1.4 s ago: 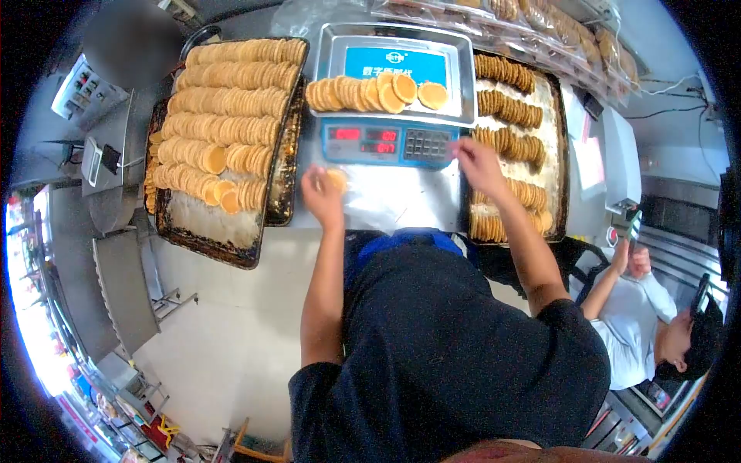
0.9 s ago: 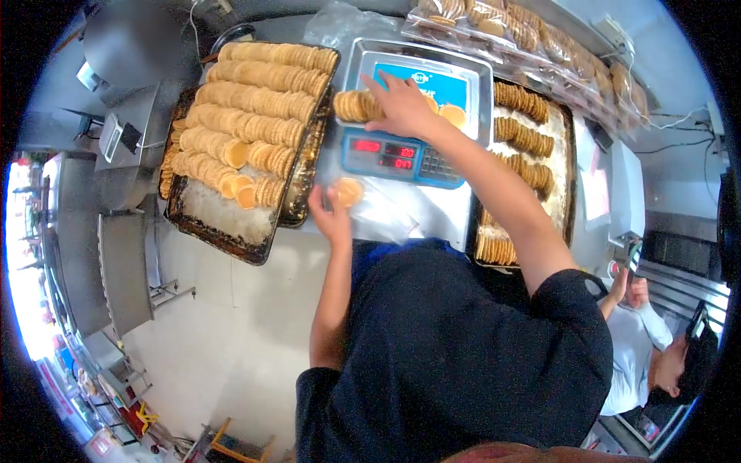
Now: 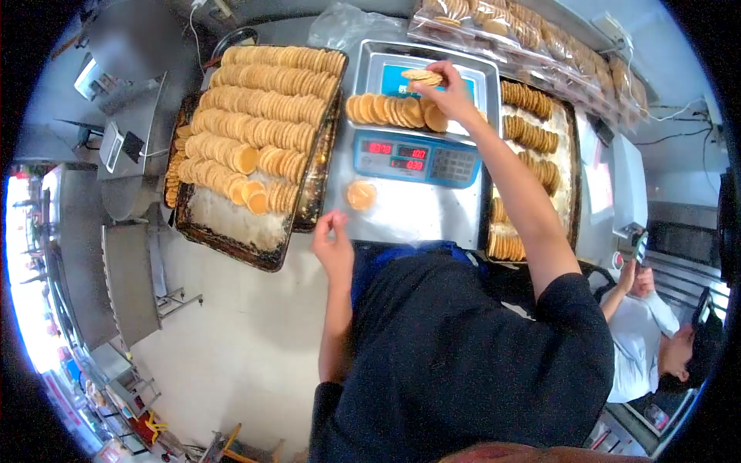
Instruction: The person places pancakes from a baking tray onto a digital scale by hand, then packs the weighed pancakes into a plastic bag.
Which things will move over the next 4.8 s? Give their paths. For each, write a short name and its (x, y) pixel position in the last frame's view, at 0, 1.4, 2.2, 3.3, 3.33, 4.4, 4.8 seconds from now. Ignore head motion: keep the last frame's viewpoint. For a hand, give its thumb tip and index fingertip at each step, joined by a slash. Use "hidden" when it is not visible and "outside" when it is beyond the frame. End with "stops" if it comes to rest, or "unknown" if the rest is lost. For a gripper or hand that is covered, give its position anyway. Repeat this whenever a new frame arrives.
clear plastic bag: (373, 208) (380, 209) (374, 199) (375, 202) (376, 203) (371, 196) (370, 187)
small stack of pancakes: (423, 78) (433, 232) (369, 197) (369, 198) (369, 197) (362, 187) (351, 187)
left hand: (336, 215)/(337, 212) (428, 231)/(419, 221) (419, 235)/(419, 223) (343, 179)/(361, 172) (343, 179)/(361, 173) (422, 247)/(425, 239) (414, 233)/(411, 228)
right hand: (414, 87)/(426, 71) (433, 245)/(433, 238) (383, 199)/(374, 194) (383, 202)/(378, 202) (383, 201)/(379, 203) (368, 207)/(369, 205) (385, 208)/(385, 207)

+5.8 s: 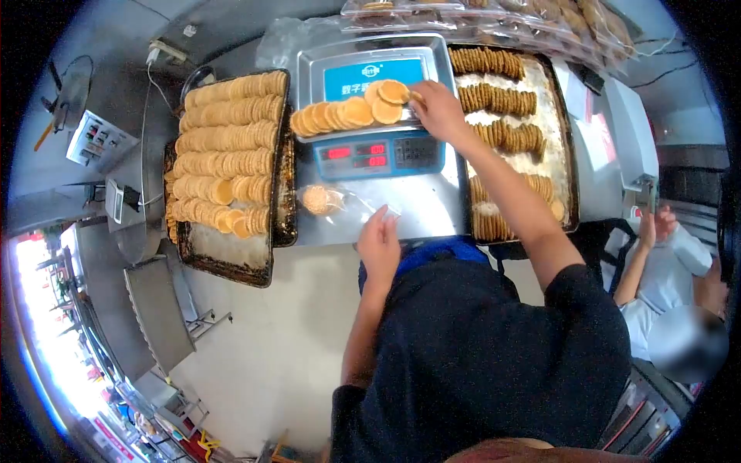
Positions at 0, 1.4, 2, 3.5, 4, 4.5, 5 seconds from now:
clear plastic bag: (342, 205) (333, 209) (338, 208) (327, 203) (327, 203) (327, 203) (335, 207)
stack of pancakes: (386, 101) (364, 110) (385, 97) (423, 103) (384, 188) (430, 218) (380, 215)
left hand: (392, 220)/(384, 209) (342, 234)/(340, 226) (350, 233)/(350, 226) (394, 175)/(401, 167) (339, 165)/(387, 143) (387, 247)/(366, 224) (387, 232)/(384, 218)
right hand: (413, 100)/(415, 86) (379, 111)/(359, 112) (392, 114)/(377, 89) (421, 112)/(426, 92) (396, 203)/(381, 180) (429, 227)/(435, 203) (386, 224)/(383, 221)

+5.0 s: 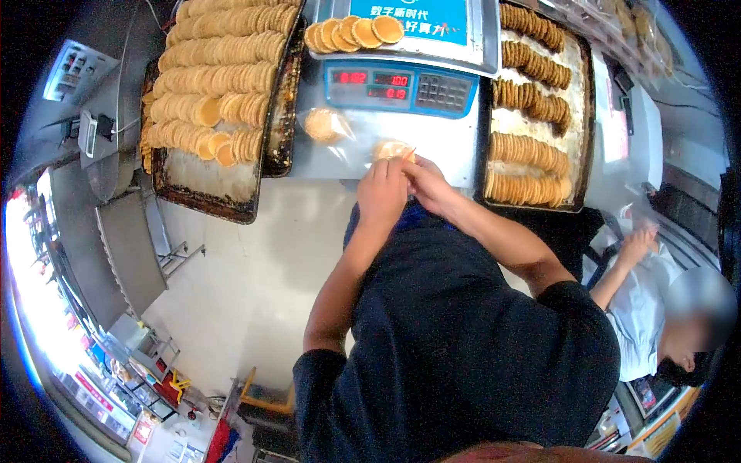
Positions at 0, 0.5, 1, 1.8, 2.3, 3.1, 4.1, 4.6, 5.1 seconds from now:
clear plastic bag: (350, 138) (342, 135) (341, 136) (343, 137) (343, 137) (343, 137) (344, 138) (338, 137) (334, 135)
small stack of pancakes: (323, 125) (323, 125) (323, 125) (323, 125) (323, 125) (323, 125) (323, 125) (307, 125) (306, 125)
stack of pancakes: (393, 154) (354, 138) (351, 139) (351, 139) (351, 139) (351, 139) (351, 139) (338, 140) (334, 135)
stack of pancakes: (353, 34) (353, 34) (353, 34) (349, 30) (369, 22) (431, 145) (377, 147) (365, 148) (359, 145)
left hand: (401, 175)/(399, 158) (395, 171)/(396, 151) (404, 165)/(397, 148) (355, 27)/(320, 18) (350, 21)/(353, 36) (392, 144)/(401, 137) (379, 164)/(375, 168) (369, 171)/(367, 165) (367, 161)/(362, 164)
right hand: (398, 165)/(393, 161) (353, 145)/(357, 140) (400, 164)/(393, 164) (378, 37)/(370, 17) (363, 41)/(375, 5) (435, 172)/(435, 125) (381, 159)/(377, 147) (377, 156)/(368, 152) (374, 156)/(372, 154)

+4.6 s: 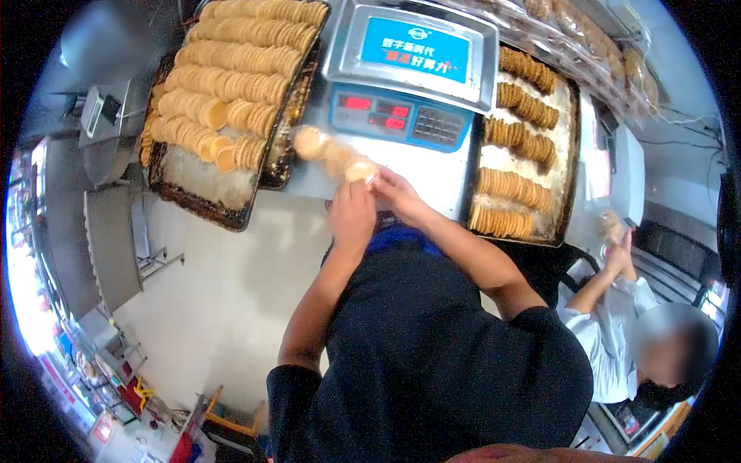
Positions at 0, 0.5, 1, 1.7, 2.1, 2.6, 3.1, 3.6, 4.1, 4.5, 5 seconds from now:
clear plastic bag: (338, 157) (335, 154) (337, 155) (338, 156) (339, 155) (336, 153) (336, 154) (335, 160) (348, 167) (350, 176) (338, 168)
stack of pancakes: (361, 171) (356, 168) (358, 168) (346, 161) (345, 158) (343, 155) (343, 157) (344, 162) hidden hidden hidden
left hand: (365, 192)/(363, 186) (364, 182)/(358, 184) (363, 183)/(359, 180) (374, 184)/(370, 181) (377, 180)/(372, 173) (381, 179)/(378, 170) (390, 186)/(392, 172) (390, 179)/(391, 160) (329, 180)/(314, 160) (342, 196)/(314, 176) (355, 187)/(326, 161)
right hand: (373, 179)/(364, 175) (370, 179)/(367, 178) (370, 172)/(372, 173) (361, 173)/(358, 179) (367, 172)/(367, 175) (361, 179)/(357, 172) (365, 163)/(361, 164) (365, 175)/(370, 172) (385, 161)/(395, 151) (362, 167)/(357, 160) (364, 195)/(349, 185)

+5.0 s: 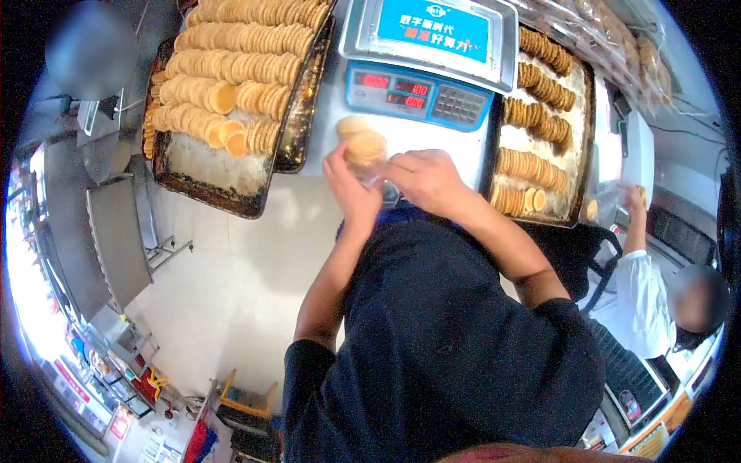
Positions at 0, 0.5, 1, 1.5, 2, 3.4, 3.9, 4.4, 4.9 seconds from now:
clear plastic bag: (362, 150) (353, 139) (385, 150) (381, 155) (386, 148) (380, 142) (383, 143) stops
left hand: (378, 168)/(347, 142) (376, 155)/(338, 137) (357, 163)/(351, 164) (360, 149)/(358, 151) (368, 170)/(359, 152) (345, 154)/(338, 148) (345, 159)/(342, 156) (364, 160)/(363, 156) (377, 152)/(375, 145)
right hand: (393, 179)/(378, 168) (389, 185)/(382, 175) (417, 116)/(421, 109) (388, 170)/(385, 157) (435, 142)/(432, 133) (431, 121)/(435, 119) (434, 124)/(439, 123) (424, 129)/(427, 125) (413, 133)/(411, 128)

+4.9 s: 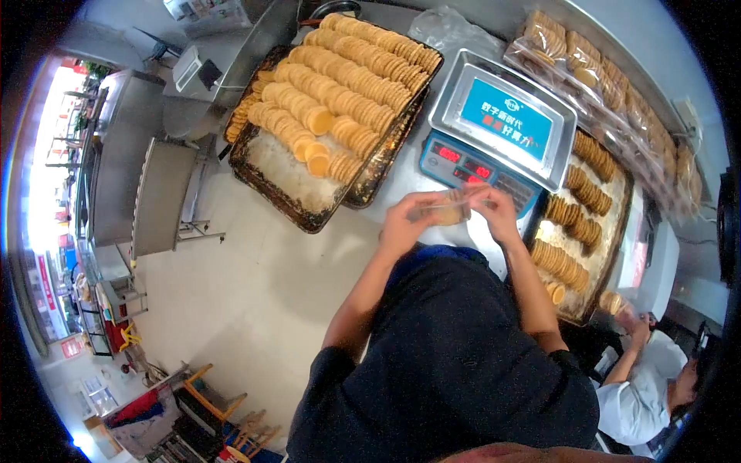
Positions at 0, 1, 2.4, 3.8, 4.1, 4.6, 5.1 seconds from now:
clear plastic bag: (446, 210) (431, 212) (457, 224) (539, 43) stops
short row of pancakes: (343, 168) (343, 168) (343, 168) (343, 168) (343, 168) (343, 168) (328, 162)
left hand: (438, 212)/(438, 206) (434, 216)/(437, 208) (501, 218)/(509, 209) (386, 169)/(387, 160) (373, 176)/(372, 169) (314, 169)/(300, 162) (328, 176)/(302, 155)
right hand: (469, 205)/(469, 201) (462, 214)/(460, 208) (491, 228)/(493, 226) (550, 61)/(542, 61) (422, 131)/(421, 133) (353, 164)/(356, 156) (336, 163)/(336, 146)

